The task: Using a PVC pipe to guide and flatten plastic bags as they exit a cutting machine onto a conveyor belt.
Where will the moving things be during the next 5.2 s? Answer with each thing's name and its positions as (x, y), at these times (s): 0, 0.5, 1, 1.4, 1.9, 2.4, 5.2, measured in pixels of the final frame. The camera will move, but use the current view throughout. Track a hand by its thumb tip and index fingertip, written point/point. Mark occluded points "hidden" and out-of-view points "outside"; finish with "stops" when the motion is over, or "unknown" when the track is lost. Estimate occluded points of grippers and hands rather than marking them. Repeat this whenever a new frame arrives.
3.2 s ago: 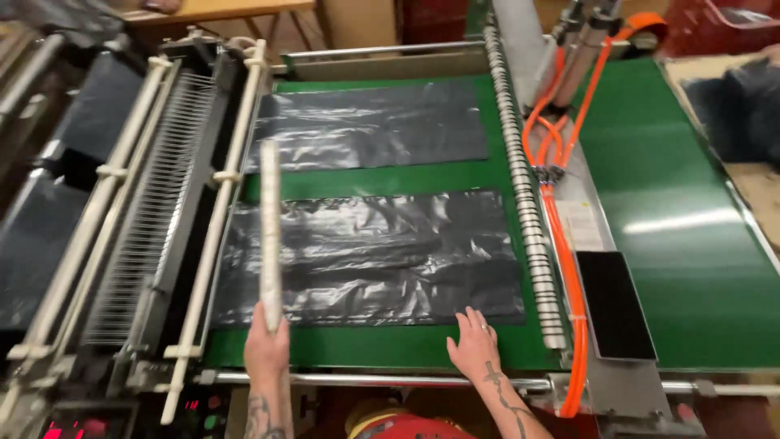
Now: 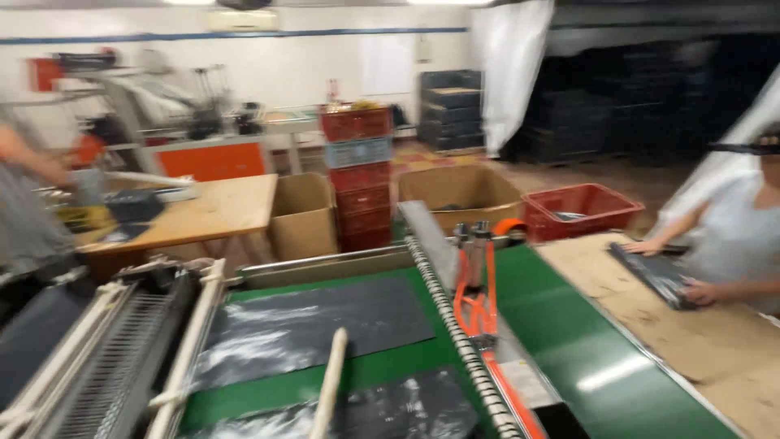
white PVC pipe: hidden hidden (394, 384) (368, 412) outside (344, 401) hidden

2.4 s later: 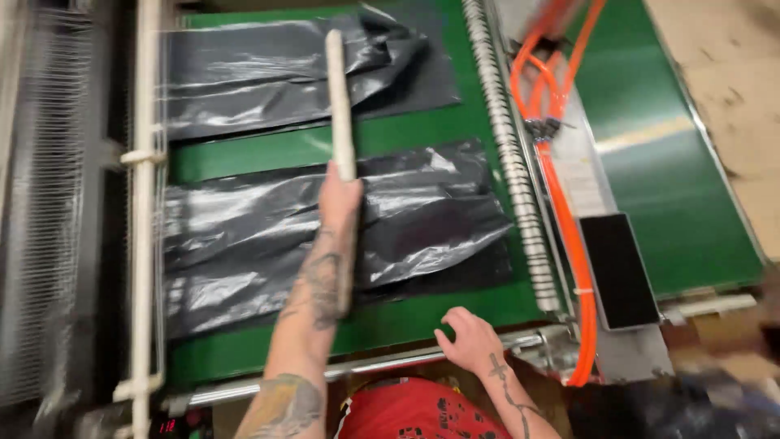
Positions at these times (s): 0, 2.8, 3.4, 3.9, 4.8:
white PVC pipe: (345, 171) hidden (193, 215) (319, 166) (301, 281)

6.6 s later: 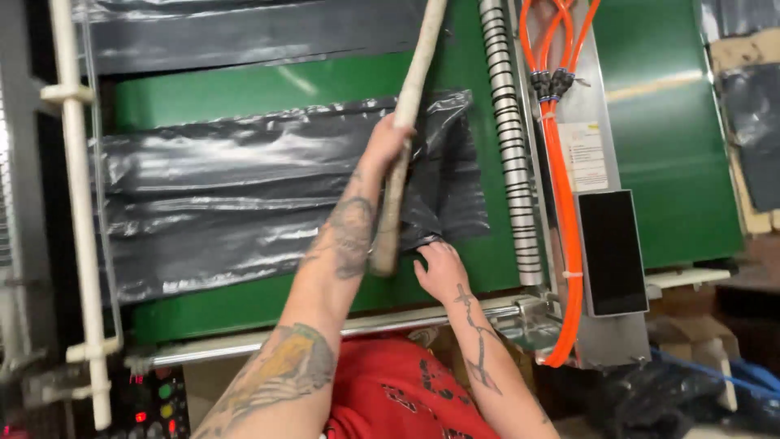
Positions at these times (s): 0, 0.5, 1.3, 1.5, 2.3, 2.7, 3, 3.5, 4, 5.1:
white PVC pipe: (406, 116) (244, 294) (356, 84) (404, 109) (200, 302) (178, 160) (373, 106) (364, 132) (219, 312) (366, 129)
left hand: (415, 123)/(403, 108) (266, 314)/(229, 298) (367, 111)/(355, 103) (422, 131)/(397, 104) (227, 317)/(182, 311) (201, 181)/(159, 160) (383, 130)/(371, 111) (366, 129)/(369, 142) (246, 334)/(206, 315) (366, 130)/(369, 120)
right hand: (415, 262)/(418, 250) (414, 267)/(424, 247) (426, 311)/(435, 308) (422, 309)/(433, 309) (434, 311)/(443, 319) (432, 309)/(437, 315) (427, 306)/(434, 308) (426, 306)/(437, 312) (424, 290)/(433, 258) (421, 264)/(426, 254)

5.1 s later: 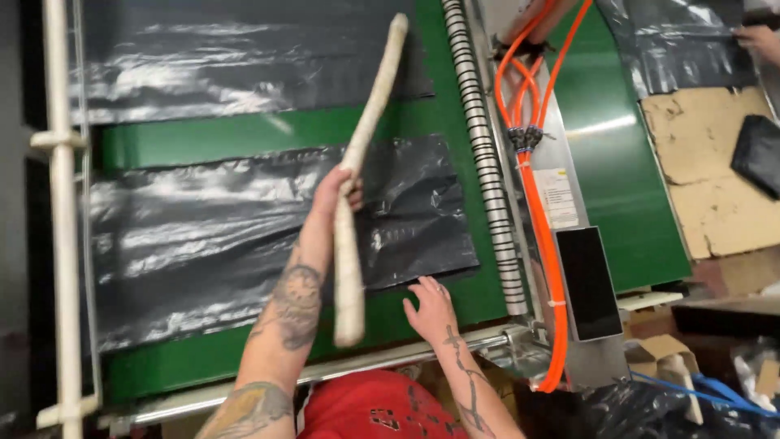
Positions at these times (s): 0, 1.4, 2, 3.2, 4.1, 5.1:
white PVC pipe: (350, 171) (387, 156) (329, 231) (386, 151) (169, 295) (332, 184)
left hand: (350, 172)/(352, 162) (398, 192)/(387, 155) (343, 247)/(324, 207) (390, 182)/(377, 147) (201, 310)/(150, 297) (338, 185)/(340, 177)
right hand: (406, 298)/(410, 288) (419, 322)/(425, 311) (415, 325)/(420, 317) (417, 324)/(422, 316) (407, 316)/(412, 283) (413, 302)/(417, 292)

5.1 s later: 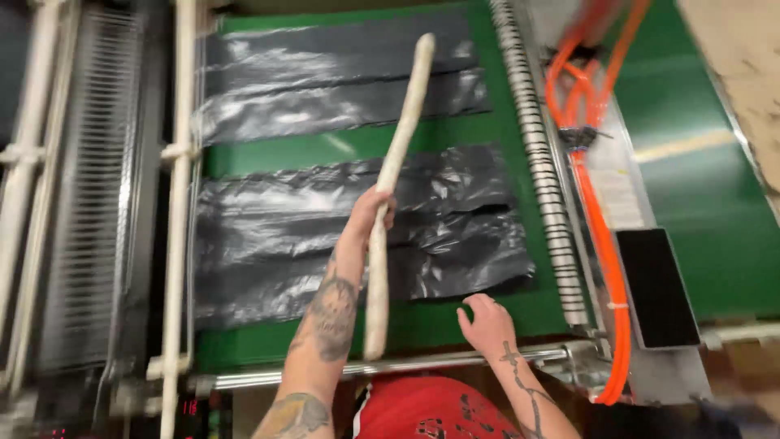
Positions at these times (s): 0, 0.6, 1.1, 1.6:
white PVC pipe: (385, 193) (248, 304) (391, 163) (440, 177)
left hand: (390, 194)/(393, 187) (268, 319)/(229, 305) (399, 175)/(383, 155) (445, 185)/(444, 172)
right hand: (459, 311)/(463, 302) (467, 315)/(479, 285) (482, 327)/(486, 320) (478, 325)/(481, 326)

